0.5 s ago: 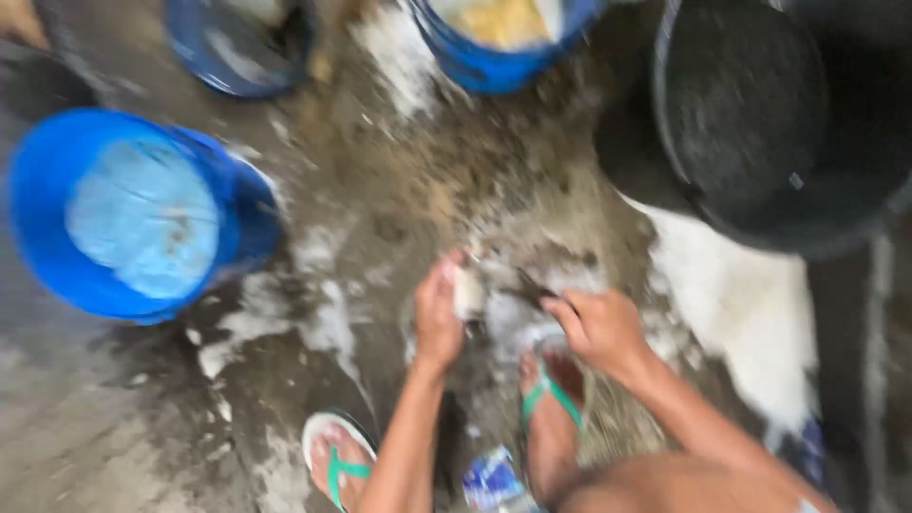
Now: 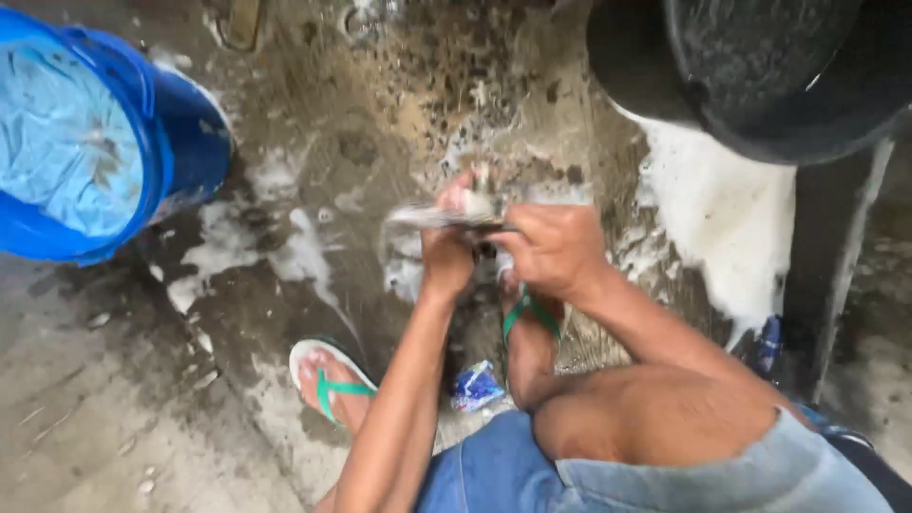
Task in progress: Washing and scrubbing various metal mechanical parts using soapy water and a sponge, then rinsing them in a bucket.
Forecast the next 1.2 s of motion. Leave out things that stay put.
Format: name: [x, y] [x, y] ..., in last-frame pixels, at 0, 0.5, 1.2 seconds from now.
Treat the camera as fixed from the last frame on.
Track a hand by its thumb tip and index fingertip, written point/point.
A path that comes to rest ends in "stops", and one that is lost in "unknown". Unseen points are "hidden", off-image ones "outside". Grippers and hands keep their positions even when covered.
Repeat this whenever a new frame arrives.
small off-white mechanical part: [479, 202] [473, 212] [482, 182]
long narrow gray scrubbing tool: [456, 219] [502, 245] [467, 196]
right hand: [494, 233]/[511, 239] [538, 251]/[550, 250] [517, 200]/[531, 204]

